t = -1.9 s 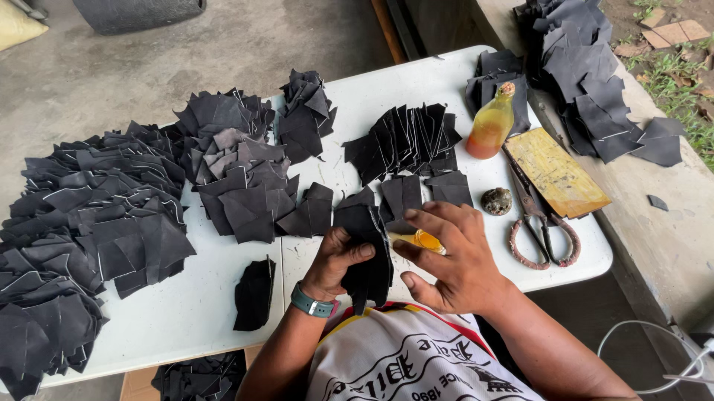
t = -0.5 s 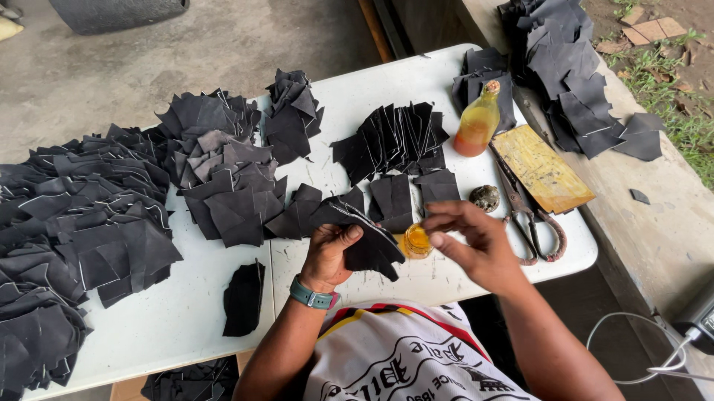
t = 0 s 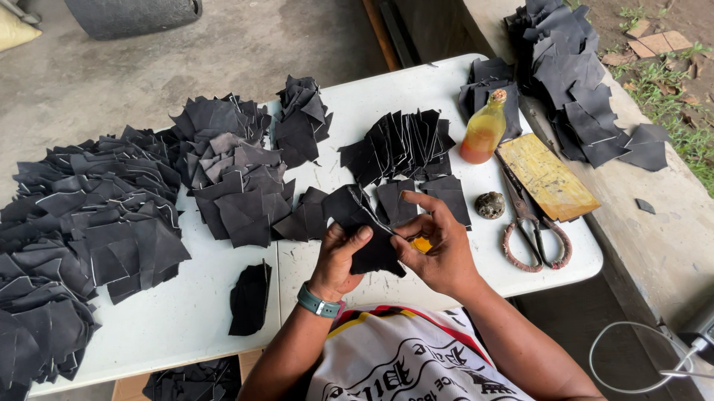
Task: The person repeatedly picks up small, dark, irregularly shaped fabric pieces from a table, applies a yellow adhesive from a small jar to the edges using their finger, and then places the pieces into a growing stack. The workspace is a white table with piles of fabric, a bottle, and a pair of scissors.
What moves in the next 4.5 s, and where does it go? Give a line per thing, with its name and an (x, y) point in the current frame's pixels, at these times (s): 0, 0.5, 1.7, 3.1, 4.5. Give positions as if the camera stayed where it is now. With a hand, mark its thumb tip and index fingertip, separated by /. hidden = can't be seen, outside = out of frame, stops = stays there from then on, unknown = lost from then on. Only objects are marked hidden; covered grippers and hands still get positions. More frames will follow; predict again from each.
bunch of jagged black fabric pieces: (365, 231) (366, 241) (346, 230) (354, 245) (357, 249)
left hand: (368, 228)/(368, 223) (372, 238)/(373, 231) (351, 227)/(350, 215) (359, 244)/(366, 237) (364, 249)/(367, 237)
right hand: (396, 244)/(407, 196) (405, 260)/(398, 226) (406, 317)/(391, 280) (388, 274)/(380, 234) (392, 299)/(383, 256)

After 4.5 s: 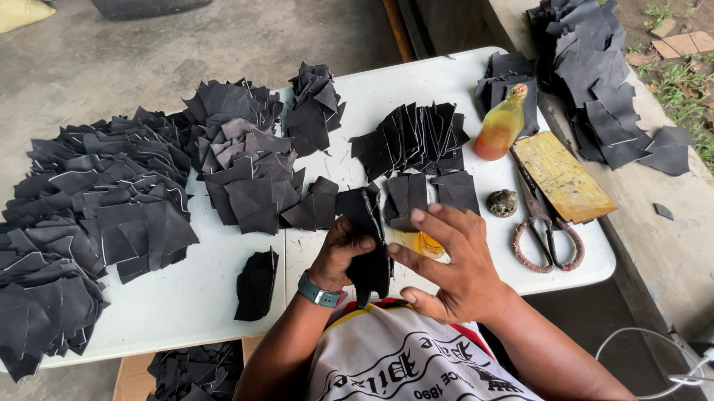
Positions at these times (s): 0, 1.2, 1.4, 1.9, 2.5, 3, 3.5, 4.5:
bunch of jagged black fabric pieces: (365, 241) (366, 254) (362, 255) (365, 247) (366, 241) (362, 232) (363, 240) (358, 241)
left hand: (372, 241)/(375, 229) (366, 260)/(380, 256) (360, 257)/(375, 253) (373, 246)/(378, 234) (372, 240)/(376, 233) (365, 230)/(368, 222) (369, 240)/(374, 235) (362, 240)/(369, 232)
right hand: (400, 292)/(392, 248) (416, 252)/(408, 206) (398, 255)/(392, 215) (403, 291)/(387, 254) (409, 295)/(394, 256) (405, 314)/(390, 270) (400, 290)/(390, 248) (428, 235)/(427, 189)

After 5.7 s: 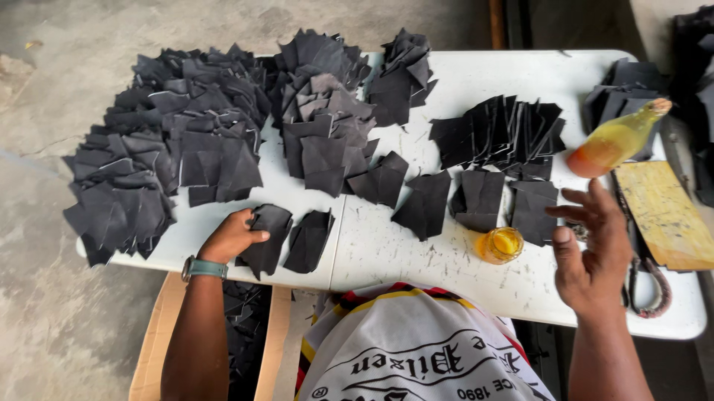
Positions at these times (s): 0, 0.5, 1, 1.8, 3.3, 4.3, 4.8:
bunch of rectangular black fabric pieces: hidden hidden (450, 134) (463, 171) (444, 216) (455, 222) (452, 222)
left hand: (268, 235)/(262, 218) (349, 205)/(337, 187) (474, 168)/(463, 136) (458, 194)/(435, 153) (452, 219)/(457, 211) (459, 224)/(469, 218) (458, 222)/(467, 212)
right hand: (560, 226)/(594, 187) (577, 222)/(605, 189) (572, 228)/(600, 193) (499, 198)/(550, 143) (515, 273)/(515, 248) (514, 267)/(514, 225) (497, 274)/(504, 245)

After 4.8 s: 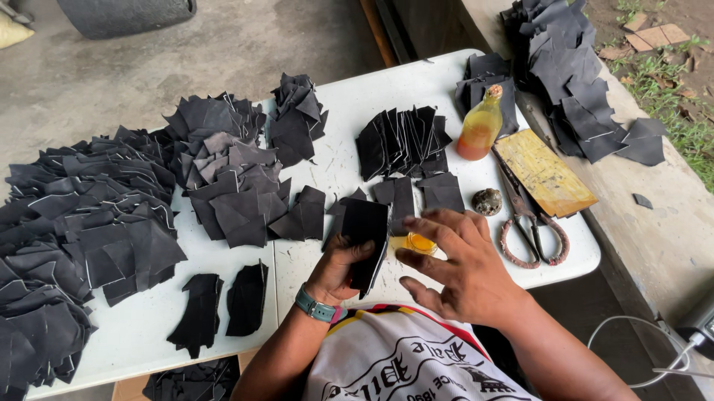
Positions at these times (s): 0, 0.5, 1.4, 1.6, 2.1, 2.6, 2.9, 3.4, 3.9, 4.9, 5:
bunch of rectangular black fabric pieces: (366, 242) (360, 230) (360, 230) (362, 233) (359, 227) (353, 223) (349, 221) (361, 245) (360, 244) (350, 227) (353, 232)
left hand: (370, 240)/(377, 228) (364, 238)/(368, 236) (369, 236)/(372, 221) (370, 242)/(373, 223) (370, 239)/(370, 218) (363, 232)/(362, 217) (358, 229)/(359, 220) (364, 249)/(370, 241) (367, 249)/(372, 240) (358, 232)/(361, 222) (362, 236)/(366, 224)
right hand: (403, 283)/(399, 255) (434, 255)/(430, 246) (403, 283)/(389, 244) (410, 256)/(398, 215) (406, 276)/(402, 226) (415, 281)/(395, 238) (405, 305)/(387, 269) (402, 258)/(391, 213) (401, 263)/(387, 228) (392, 318)/(371, 279) (391, 303)/(373, 262)

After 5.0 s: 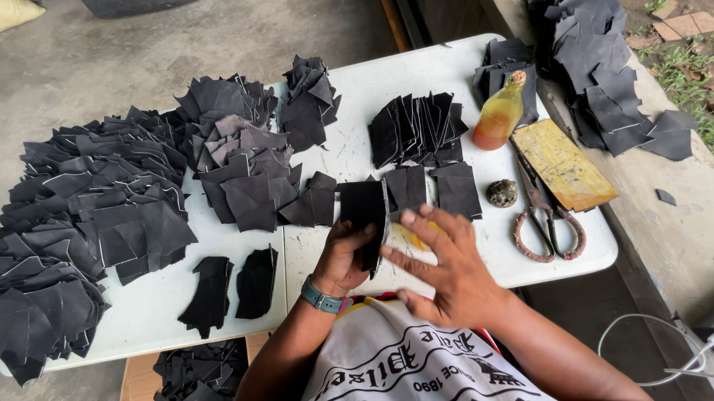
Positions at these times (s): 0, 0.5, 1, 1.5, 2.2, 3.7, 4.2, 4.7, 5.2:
bunch of rectangular black fabric pieces: (364, 221) (373, 231) (345, 230) (344, 238) (350, 222) (367, 238) (358, 226) (311, 218) (263, 267)
left hand: (373, 225)/(378, 213) (377, 239)/(379, 221) (374, 233)/(376, 217) (374, 238)/(377, 223) (369, 225)/(371, 211) (368, 239)/(372, 235) (364, 227)/(365, 231) (332, 218)/(336, 213) (291, 261)/(284, 245)
right hand: (401, 293)/(385, 251) (412, 228)/(403, 191) (403, 268)/(392, 243) (404, 243)/(395, 207) (398, 280)/(384, 235) (409, 230)/(399, 183) (404, 272)/(386, 228) (384, 314)/(369, 284) (442, 235)/(448, 194)

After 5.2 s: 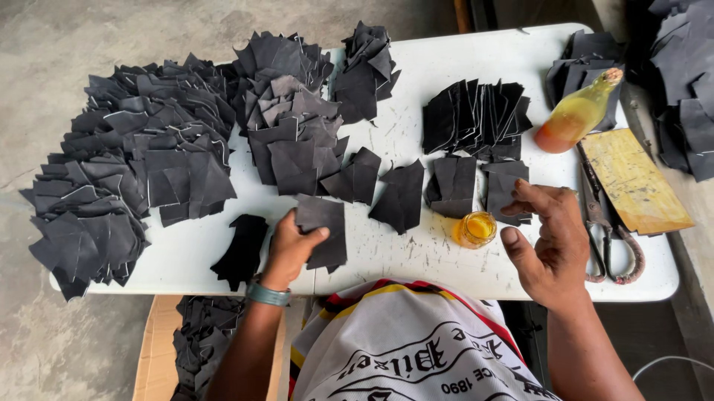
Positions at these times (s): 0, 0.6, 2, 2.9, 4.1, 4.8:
bunch of rectangular black fabric pieces: (321, 232) (369, 232) (412, 225) stops
bunch of angular black fabric pieces: hidden hidden (407, 108) (442, 194) (437, 241) (426, 219)
left hand: (328, 230)/(322, 214) (352, 229)/(336, 201) (399, 107)/(397, 106) (441, 175)/(435, 146) (416, 251)/(427, 255) (430, 218)/(437, 186)
right hand: (502, 231)/(519, 188) (534, 216)/(557, 177) (560, 191)/(614, 147) (483, 183)/(494, 123) (468, 246)/(484, 222) (501, 251)/(503, 222)

